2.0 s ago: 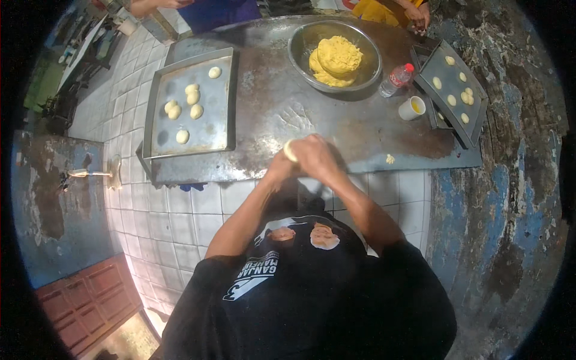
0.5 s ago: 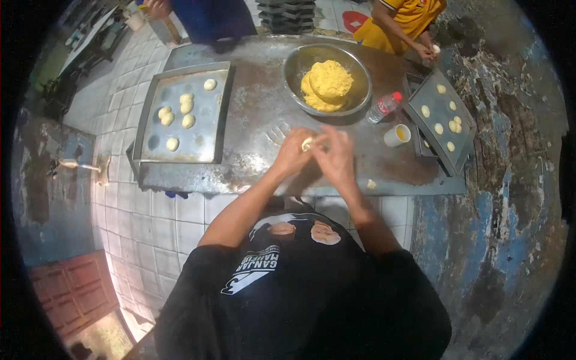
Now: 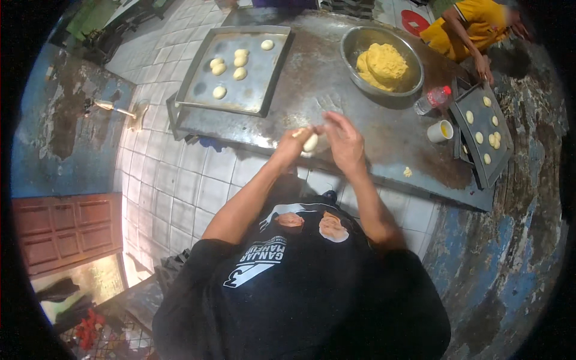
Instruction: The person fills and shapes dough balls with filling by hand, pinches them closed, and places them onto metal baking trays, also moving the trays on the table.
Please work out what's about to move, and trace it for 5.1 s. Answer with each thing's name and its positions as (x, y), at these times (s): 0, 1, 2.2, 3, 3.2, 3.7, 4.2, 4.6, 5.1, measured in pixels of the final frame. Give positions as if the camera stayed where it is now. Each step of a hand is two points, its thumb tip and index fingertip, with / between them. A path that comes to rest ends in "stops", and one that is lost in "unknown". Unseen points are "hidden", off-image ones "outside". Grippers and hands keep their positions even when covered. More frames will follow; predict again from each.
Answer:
dough ball: (310, 142) hidden (244, 92) stops
dough ball: (239, 74) (239, 74) (305, 123) (326, 83) (334, 77) (351, 91) (340, 129) (297, 128) (230, 109)
left hand: (311, 130)/(320, 132) (196, 137)/(200, 136) (307, 107)/(309, 115) (336, 95)/(331, 76) (345, 86)/(341, 73) (361, 100)/(355, 84) (350, 126)/(346, 122) (306, 119)/(315, 124) (221, 98)/(232, 92)
right hand: (315, 137)/(319, 121) (245, 99)/(247, 85) (306, 129)/(309, 122) (400, 72)/(406, 71) (400, 78)/(406, 78) (367, 92)/(373, 85) (354, 131)/(364, 116) (312, 123)/(317, 105) (228, 96)/(226, 104)

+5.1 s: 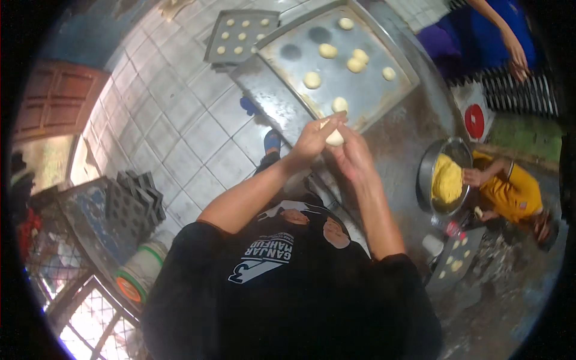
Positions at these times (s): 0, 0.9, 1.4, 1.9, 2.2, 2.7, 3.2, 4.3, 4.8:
dough ball: (333, 135) (292, 53) stops
dough ball: (328, 51) (336, 94) (341, 127) (398, 218) (391, 204) (430, 180) (426, 191) (387, 222) (361, 120)
left hand: (337, 121)/(345, 115) (228, 111)/(232, 109) (340, 113)/(346, 123) (396, 203)/(393, 199) (385, 210)/(389, 206) (430, 195)/(435, 181) (425, 200)/(430, 185) (398, 213)/(396, 213) (348, 120)/(349, 114)
right hand: (341, 121)/(329, 120) (317, 43)/(317, 41) (348, 132)/(358, 120) (406, 222)/(407, 216) (410, 206)/(415, 200) (452, 193)/(456, 191) (431, 204)/(440, 196) (390, 233)/(406, 228) (369, 113)/(364, 113)

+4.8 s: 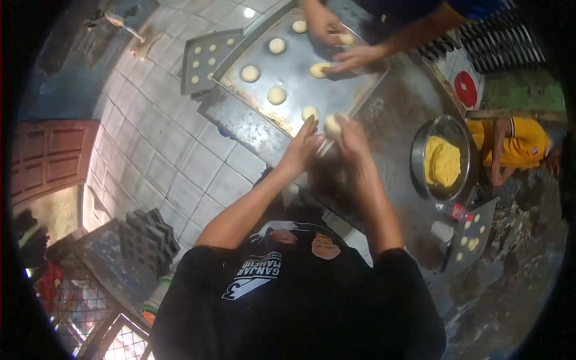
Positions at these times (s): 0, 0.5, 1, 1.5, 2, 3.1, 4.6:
dough ball: (333, 125) (334, 104) (335, 88) stops
dough ball: (320, 70) (320, 70) (286, 83) (380, 205) (378, 207) (413, 184) (349, 198)
left hand: (315, 131)/(318, 123) (239, 122)/(242, 115) (261, 106)/(264, 103) (378, 181)/(376, 188) (373, 207)/(378, 197) (415, 196)/(420, 177) (365, 200)/(362, 188)
right hand: (339, 117)/(334, 118) (327, 83)/(339, 73) (288, 88)/(292, 79) (373, 200)/(378, 192) (388, 210)/(391, 204) (421, 196)/(432, 185) (363, 212)/(365, 194)

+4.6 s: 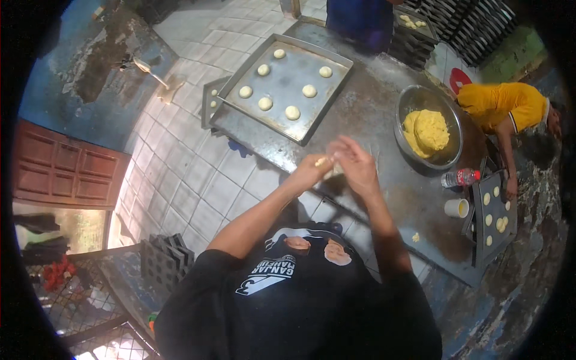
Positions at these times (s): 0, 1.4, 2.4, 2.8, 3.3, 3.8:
metal baking tray: (284, 87) (288, 89) (268, 128) (263, 131) (268, 130) (214, 107)
dough ball: (324, 164) (217, 99) stops
left hand: (335, 160)/(337, 157) (282, 133)/(281, 148) (238, 183)/(243, 185) (229, 183)/(233, 184) (225, 179)/(225, 178) (188, 160)/(193, 163)
right hand: (332, 166)/(331, 150) (302, 110)/(302, 102) (437, 130)/(441, 126) (297, 123)/(303, 112) (269, 138)/(271, 129) (235, 111)/(238, 104)

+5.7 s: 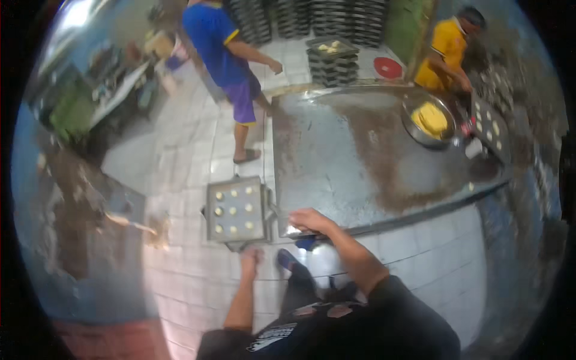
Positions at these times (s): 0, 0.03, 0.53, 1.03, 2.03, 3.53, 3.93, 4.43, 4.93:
dough ball: hidden hidden hidden hidden hidden (342, 126) (342, 126) (343, 124) (458, 169)
left hand: (248, 245)/(255, 246) (256, 251)/(262, 253) (297, 271)/(296, 270) (350, 281)/(346, 274) (299, 283)/(299, 283) (314, 281)/(310, 275) (355, 197)/(346, 175) (351, 155)/(338, 149) (443, 163)/(445, 170)
right hand: (291, 220)/(289, 214) (300, 227)/(297, 222) (386, 323)/(388, 323) (362, 283)/(362, 282) (370, 294)/(370, 292) (383, 291)/(385, 290) (405, 161)/(404, 170) (342, 123)/(352, 121) (456, 177)/(459, 163)

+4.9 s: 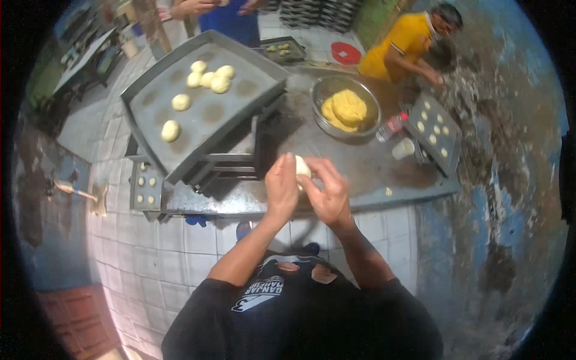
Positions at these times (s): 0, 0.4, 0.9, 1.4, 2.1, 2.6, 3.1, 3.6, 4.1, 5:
dough ball: (301, 168) (351, 181) (342, 149) (340, 120) (370, 142) (376, 180) (342, 175) (214, 96) (213, 102) (212, 115)
dough ball: (170, 130) (170, 130) (170, 130) (170, 130) (170, 130) (170, 130) (170, 130) (170, 130) (170, 130) (317, 169)
left hand: (288, 158)/(297, 166) (337, 163)/(337, 162) (351, 159)/(343, 142) (349, 127)/(340, 117) (375, 150)/(368, 139) (384, 176)/(377, 171) (350, 162)/(337, 148) (234, 178)/(221, 163) (208, 215)/(196, 205) (310, 158)/(314, 165)
right hand: (302, 178)/(310, 159) (355, 177)/(355, 166) (368, 109)/(366, 106) (365, 104)/(363, 101) (376, 150)/(375, 138) (381, 176)/(374, 158) (353, 161)/(339, 166) (215, 109)/(208, 94) (205, 126)/(190, 120) (325, 175)/(322, 165)

